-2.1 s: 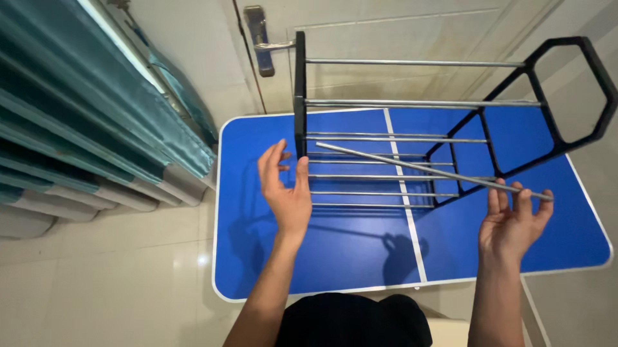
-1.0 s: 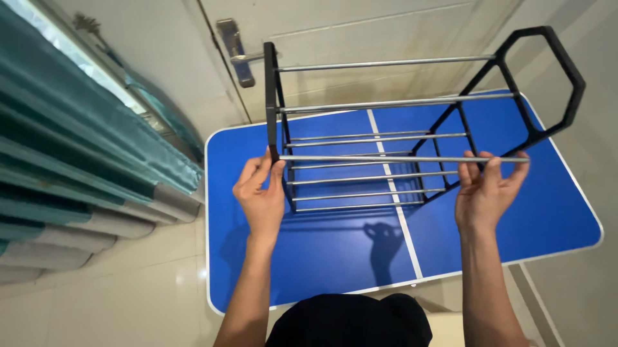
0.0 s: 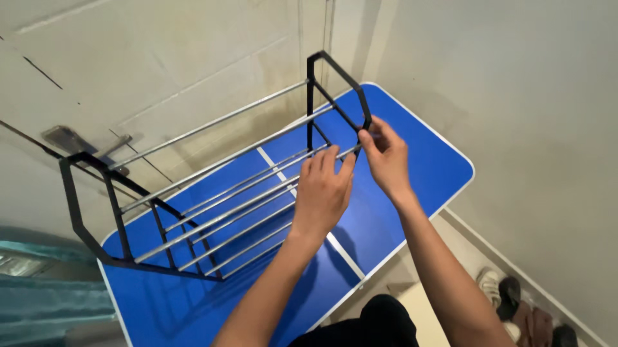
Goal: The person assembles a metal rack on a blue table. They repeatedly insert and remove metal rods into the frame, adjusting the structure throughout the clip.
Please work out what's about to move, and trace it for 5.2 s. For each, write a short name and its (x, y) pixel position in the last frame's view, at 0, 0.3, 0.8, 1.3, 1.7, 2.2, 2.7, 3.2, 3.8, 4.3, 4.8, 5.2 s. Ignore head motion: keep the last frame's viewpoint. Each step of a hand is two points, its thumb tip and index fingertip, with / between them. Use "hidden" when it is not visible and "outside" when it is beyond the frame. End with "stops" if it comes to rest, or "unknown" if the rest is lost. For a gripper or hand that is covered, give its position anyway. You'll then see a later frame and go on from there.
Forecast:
black-framed metal rack: (237, 183) (241, 189) (238, 183) (235, 184) (244, 182) (263, 190) (268, 188) (279, 179) (280, 175) (284, 185) (287, 201) (288, 195)
silver metal rod: (249, 203) (251, 205) (250, 203) (250, 206) (257, 203) (290, 204) (299, 197) (306, 193) (299, 188) (304, 205) (305, 226) (308, 218)
silver metal rod: (210, 124) (210, 124) (210, 124) (210, 124) (210, 124) (221, 133) (232, 125) (244, 120) (243, 116) (253, 126) (261, 145) (266, 138)
left hand: (349, 177)/(350, 158) (340, 169)/(345, 152) (338, 162)/(349, 144) (349, 162)/(355, 142) (246, 279)/(233, 277) (199, 264)/(157, 253) (192, 267)/(168, 255) (218, 274)/(201, 266) (219, 271)/(199, 261) (239, 288)/(223, 270) (228, 267)/(224, 257) (226, 259)/(223, 252)
right hand: (361, 132)/(365, 115) (364, 138)/(360, 132) (367, 143)/(365, 129) (361, 153)/(364, 134) (354, 174)/(355, 160) (356, 189)/(359, 170) (358, 192)/(363, 173) (349, 211)/(353, 189) (346, 214)/(346, 195) (346, 223)/(351, 210) (345, 229)/(348, 207) (342, 221)/(340, 207)

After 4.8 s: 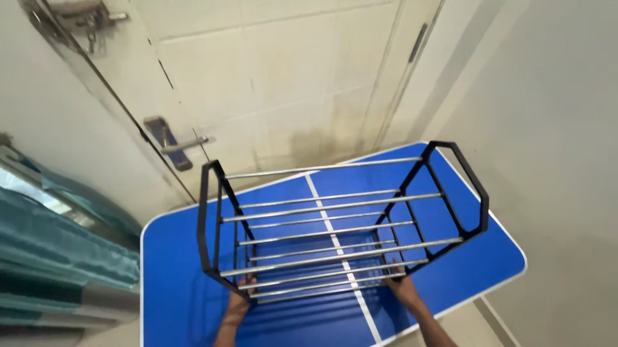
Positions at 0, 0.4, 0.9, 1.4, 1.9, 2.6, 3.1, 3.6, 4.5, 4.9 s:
black-framed metal rack: (330, 227) (332, 222) (341, 219) (338, 218) (342, 215) (349, 216) stops
silver metal rod: (341, 257) (346, 250) (358, 249) (355, 244) (364, 240) (371, 242) (365, 243) (368, 246) (382, 253) (374, 255)
silver metal rod: (323, 168) (329, 163) (338, 161) (335, 162) (336, 157) (343, 155) (341, 156) (342, 153) (352, 152) (348, 154)
left hand: (258, 274)/(257, 262) (259, 265)/(257, 257) (189, 263)/(193, 235) (208, 202)/(225, 180) (233, 217)/(213, 187) (254, 218)/(234, 203) (256, 219)/(237, 199) (248, 251)/(249, 237) (264, 296)/(259, 287) (265, 294)/(258, 281)
right hand: (380, 273)/(388, 252) (379, 264)/(380, 249) (462, 265)/(465, 236) (472, 194)/(429, 176) (467, 202)/(438, 185) (436, 209)/(423, 197) (418, 215)/(422, 198) (425, 233)/(407, 227) (420, 272)/(401, 261) (417, 277)/(404, 266)

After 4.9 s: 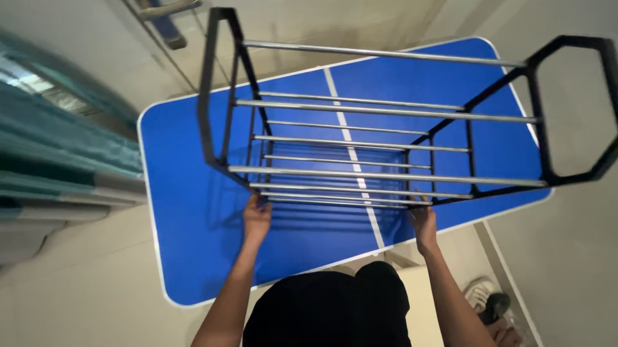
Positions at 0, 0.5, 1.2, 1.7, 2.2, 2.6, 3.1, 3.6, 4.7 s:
black-framed metal rack: (367, 135) (366, 123) (361, 138) (352, 142) (358, 135) (358, 130) (361, 116) (380, 119) (392, 136)
silver metal rod: (386, 176) (395, 30) (369, 58) (358, 68) (364, 60) (369, 54) (375, 45) (421, 142) (427, 184)
silver metal rod: (383, 54) (393, 27) (357, 94) (345, 102) (350, 94) (352, 91) (354, 62) (396, 26) (410, 45)
left hand: (270, 203)/(263, 190) (250, 192)/(253, 175) (271, 201)/(270, 188) (278, 172)/(276, 165) (265, 161)/(271, 156) (269, 190)/(267, 178) (281, 201)/(273, 187) (296, 211)/(277, 196) (272, 195)/(270, 168)
right hand: (432, 204)/(418, 191) (434, 218)/(427, 213) (461, 196)/(449, 191) (449, 178)/(440, 168) (464, 173)/(450, 163) (474, 208)/(444, 191) (457, 198)/(451, 192) (433, 198)/(441, 187) (296, 211)/(298, 187)

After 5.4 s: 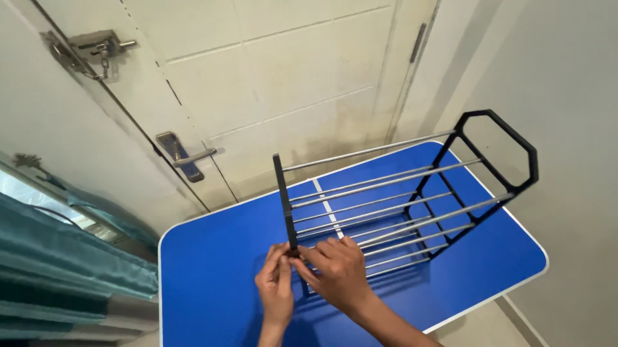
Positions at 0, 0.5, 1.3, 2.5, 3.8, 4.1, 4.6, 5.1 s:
black-framed metal rack: (379, 204) (371, 202) (360, 201) (344, 206) (366, 198) stops
silver metal rod: (406, 226) (397, 223) (391, 218) (362, 226) (375, 239) (333, 334) (358, 345) outside
left hand: (286, 259)/(290, 246) (291, 255)/(286, 241) (466, 231)/(485, 213) (480, 202)/(485, 192) (398, 243)/(404, 228) (297, 312)/(292, 295) (317, 329)/(311, 321) (373, 323)/(359, 291)
right hand: (294, 261)/(301, 251) (343, 263)/(343, 245) (491, 190)/(497, 175) (478, 195)/(476, 184) (421, 267)/(419, 255) outside/(337, 334) outside outside

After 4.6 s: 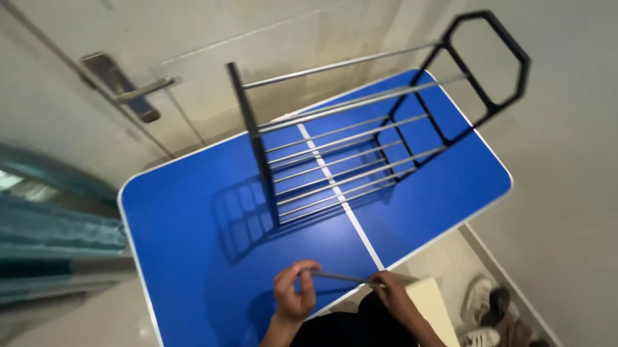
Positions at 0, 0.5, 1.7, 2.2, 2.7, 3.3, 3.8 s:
black-framed metal rack: (352, 135) (352, 135) (352, 135) (352, 135) (352, 135) (352, 135) (370, 135)
silver metal rod: (346, 279) (413, 286) (441, 146) (449, 144) stops
silver metal rod: (341, 65) (341, 65) (341, 65) (341, 65) (341, 65) (341, 65) (358, 79)
left hand: (307, 270)/(301, 263) (358, 257)/(344, 228) (373, 255)/(378, 214) (374, 255)/(378, 214) (373, 247)/(371, 237) (288, 220)/(274, 206) (287, 217)/(278, 197)
right hand: (372, 286)/(372, 280) (427, 312)/(429, 306) (464, 187)/(466, 185) (477, 190)/(481, 182) (449, 207)/(463, 196) (358, 208)/(354, 200) (356, 206)/(345, 194)

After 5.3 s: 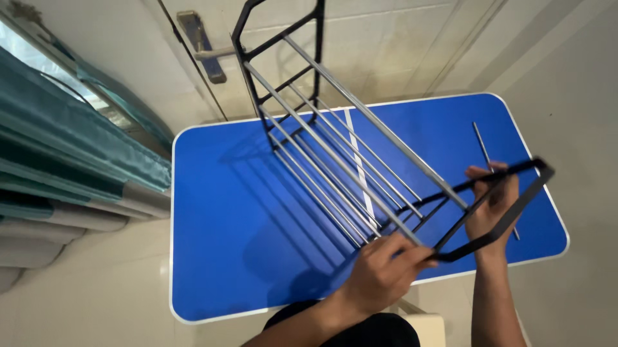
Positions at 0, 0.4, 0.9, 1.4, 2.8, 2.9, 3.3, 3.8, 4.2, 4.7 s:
black-framed metal rack: (352, 159) (356, 166) (384, 142) (415, 144) (354, 135) (347, 137) (349, 135) (357, 131) stops
silver metal rod: (333, 154) (352, 166) (404, 142) (447, 159) (382, 154) (368, 154) (352, 153) (484, 141) (436, 223) (469, 228)
left hand: (436, 267)/(432, 252) (284, 159)/(274, 151) (272, 125)/(266, 108) (313, 166)/(316, 147) (415, 179)/(424, 165) (463, 167)/(478, 152) (470, 152)/(485, 142) (504, 143)/(523, 119) (477, 190)/(481, 163) (402, 246)/(415, 223)
right hand: (482, 179)/(493, 170) (453, 259)/(500, 247) (514, 174)/(571, 156) (316, 176)/(321, 160) (490, 145)/(495, 134) (481, 148)/(485, 138) (482, 147)/(483, 139) (483, 165)/(512, 151) (406, 274)/(408, 257) (466, 290)/(469, 286)

